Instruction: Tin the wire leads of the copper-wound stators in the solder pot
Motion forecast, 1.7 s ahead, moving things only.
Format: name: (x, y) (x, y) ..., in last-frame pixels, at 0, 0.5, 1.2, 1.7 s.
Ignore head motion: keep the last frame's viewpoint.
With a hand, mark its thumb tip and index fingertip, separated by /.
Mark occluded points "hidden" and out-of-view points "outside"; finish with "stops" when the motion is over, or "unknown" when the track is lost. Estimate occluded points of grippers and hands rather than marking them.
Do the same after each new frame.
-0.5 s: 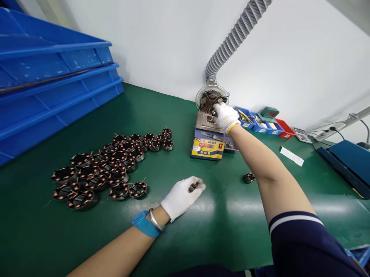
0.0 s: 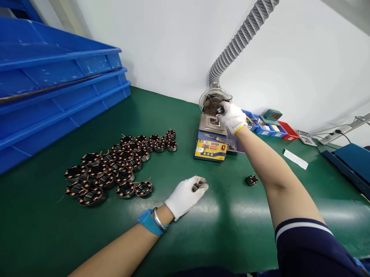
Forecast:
copper-wound stator: (220, 110) (188, 162) (215, 134) (220, 110)
left hand: (207, 186)/(206, 183) (192, 174)/(185, 159) (202, 180)/(192, 161) (205, 182)/(197, 163)
right hand: (219, 117)/(220, 107) (189, 161)/(195, 145) (214, 138)/(214, 128) (223, 111)/(219, 111)

